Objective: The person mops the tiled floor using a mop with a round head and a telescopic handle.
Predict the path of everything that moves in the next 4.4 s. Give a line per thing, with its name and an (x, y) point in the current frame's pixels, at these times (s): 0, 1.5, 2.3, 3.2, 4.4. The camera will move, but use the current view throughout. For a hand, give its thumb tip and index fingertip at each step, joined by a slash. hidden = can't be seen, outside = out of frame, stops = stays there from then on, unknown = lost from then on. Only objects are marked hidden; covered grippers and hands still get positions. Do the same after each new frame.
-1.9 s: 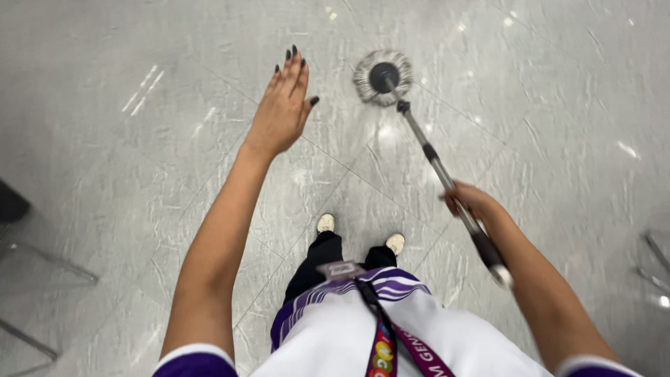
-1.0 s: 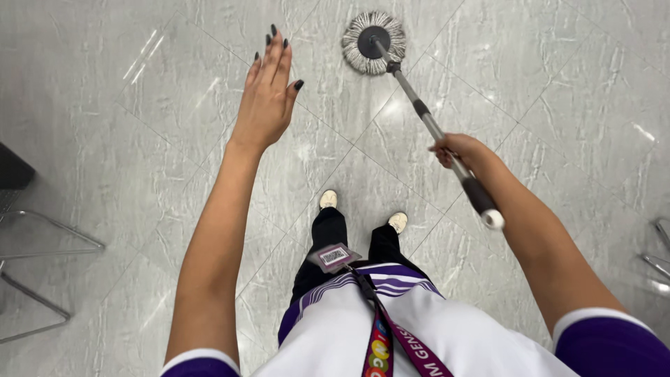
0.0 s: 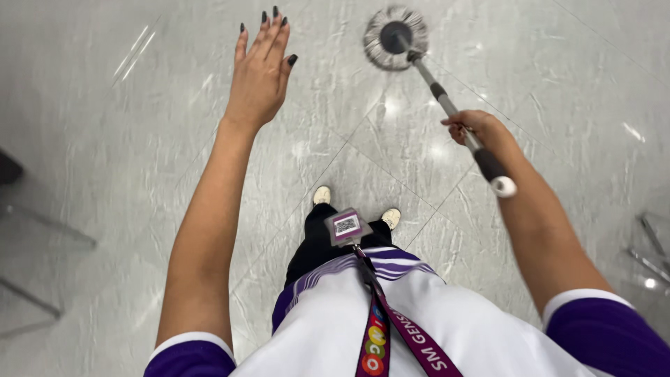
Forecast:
round-head mop with telescopic handle: (438, 91) (444, 206) (446, 108) (450, 168) (458, 165)
left hand: (289, 61)/(285, 27) (374, 47)/(384, 15) (280, 83)/(276, 50) (341, 57)/(346, 21) (323, 76)/(294, 27)
right hand: (447, 126)/(443, 131) (459, 266)/(454, 258) (465, 146)/(469, 147) (469, 218)/(470, 215) (482, 213)/(483, 204)

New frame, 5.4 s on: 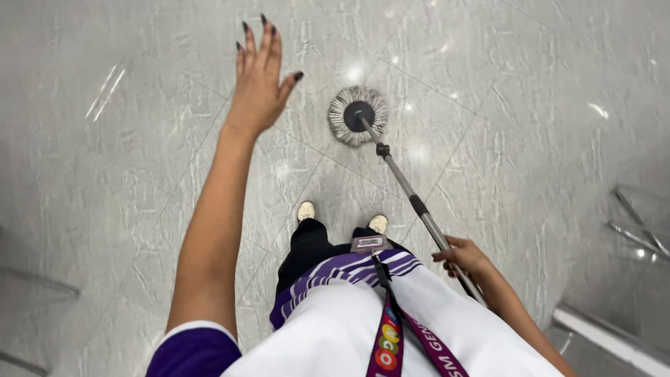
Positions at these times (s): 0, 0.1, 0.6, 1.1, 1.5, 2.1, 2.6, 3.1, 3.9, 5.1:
round-head mop with telescopic handle: (417, 204) (414, 182) (385, 117) (418, 207) (379, 135) (405, 199) (388, 136) (407, 204) (380, 140) (381, 266)
left hand: (298, 78)/(275, 34) (289, 86)/(264, 44) (253, 105)/(223, 67) (296, 62)/(271, 17) (233, 111)/(204, 80) (247, 72)/(230, 35) (234, 100)/(221, 73) (310, 83)/(300, 52) (234, 158)/(222, 133) (263, 296)/(256, 272)
right hand: (438, 256)/(440, 238) (434, 225)/(433, 219) (395, 144)/(398, 146) (445, 257)/(447, 229) (400, 171)/(398, 151) (424, 244)/(428, 218) (401, 165)/(404, 155) (420, 249)/(427, 225) (391, 178)/(396, 152) (399, 314)/(400, 277)

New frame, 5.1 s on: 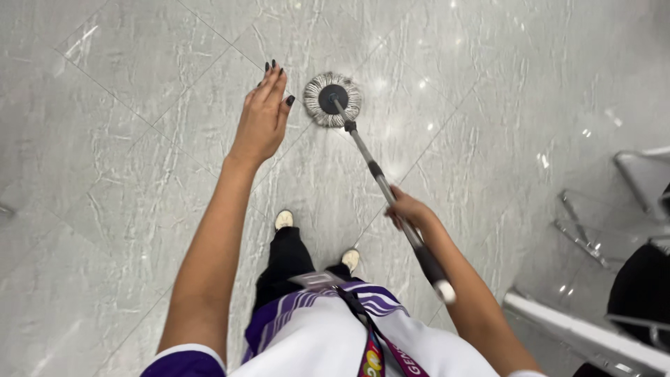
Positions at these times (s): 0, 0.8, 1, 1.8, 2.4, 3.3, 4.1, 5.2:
round-head mop with telescopic handle: (375, 169) (382, 187) (358, 154) (392, 194) (395, 234) (372, 184) (373, 157) (435, 176)
left hand: (286, 103)/(284, 75) (275, 120)/(264, 86) (285, 134)/(277, 98) (281, 128)/(276, 97) (290, 122)/(285, 91) (259, 142)/(254, 112) (294, 155)/(293, 128) (348, 93)/(351, 65)
right hand: (386, 213)/(389, 185) (403, 227)/(395, 203) (363, 187)/(363, 174) (411, 237)/(412, 210) (413, 288)/(418, 255) (384, 226)/(385, 200) (379, 192)/(376, 174) (448, 218)/(451, 196)

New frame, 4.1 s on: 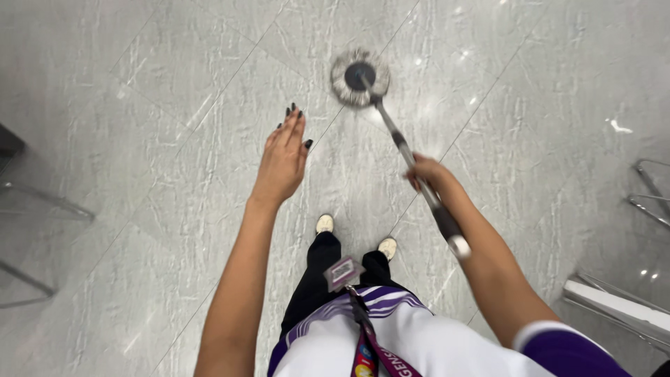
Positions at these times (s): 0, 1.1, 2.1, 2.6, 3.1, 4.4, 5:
round-head mop with telescopic handle: (399, 139) (468, 155) (456, 159) (414, 83) (418, 163) (419, 162) (416, 201)
left hand: (305, 145)/(302, 117) (357, 76)/(357, 45) (419, 10)/outside (348, 9)/outside outside (316, 149)/(307, 123) (280, 120)/(268, 92)
right hand: (406, 176)/(404, 157) (483, 200)/(487, 175) (474, 204)/(475, 177) (422, 116)/(420, 107) (422, 214)/(432, 189) (441, 198)/(435, 184) (445, 255)/(444, 218)

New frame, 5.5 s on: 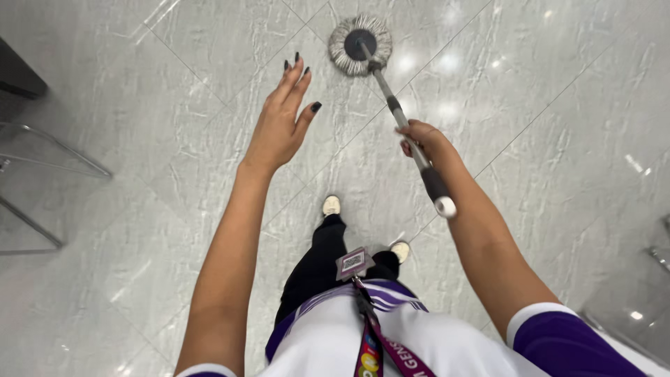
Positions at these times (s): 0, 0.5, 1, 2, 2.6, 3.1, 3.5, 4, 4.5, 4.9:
round-head mop with telescopic handle: (394, 105) (434, 220) (403, 124) (447, 143) (440, 149) (473, 175) (428, 93) (470, 234) (449, 134) (439, 120)
left hand: (316, 107)/(309, 73) (354, 94)/(354, 64) (315, 117)/(309, 86) (316, 113)/(307, 82) (328, 104)/(323, 71) (378, 102)/(376, 70) (359, 117)/(344, 77) (387, 67)/(383, 20) (340, 100)/(332, 60) (325, 120)/(314, 85)
right hand: (394, 139)/(398, 132) (458, 288)/(470, 262) (421, 168)/(424, 159) (485, 196)/(488, 168) (464, 201)/(468, 183) (499, 237)/(509, 211) (436, 138)/(441, 127) (494, 312)/(503, 279) (471, 183)/(471, 166) (457, 169)/(455, 151)

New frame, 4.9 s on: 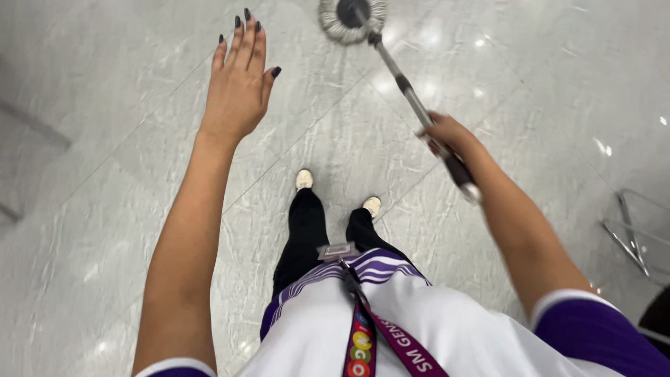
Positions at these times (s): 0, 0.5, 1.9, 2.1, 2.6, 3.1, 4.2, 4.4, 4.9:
round-head mop with telescopic handle: (403, 84) (437, 172) (368, 81) (336, 41) (430, 131) (410, 55) (451, 56) (430, 20) (440, 182)
left hand: (272, 71)/(259, 31) (333, 32)/outside (262, 38)/outside (208, 73)/(198, 34) (301, 37)/outside (259, 75)/(250, 39) (319, 52)/(321, 13) (297, 57)/(295, 17) (373, 29)/outside
right hand: (418, 135)/(419, 117) (454, 241)/(463, 210) (394, 129)/(393, 112) (345, 77)/(350, 69) (460, 190)/(468, 165) (428, 101)/(428, 89) (459, 105)/(462, 100) (422, 64)/(428, 61) (482, 256)/(484, 217)

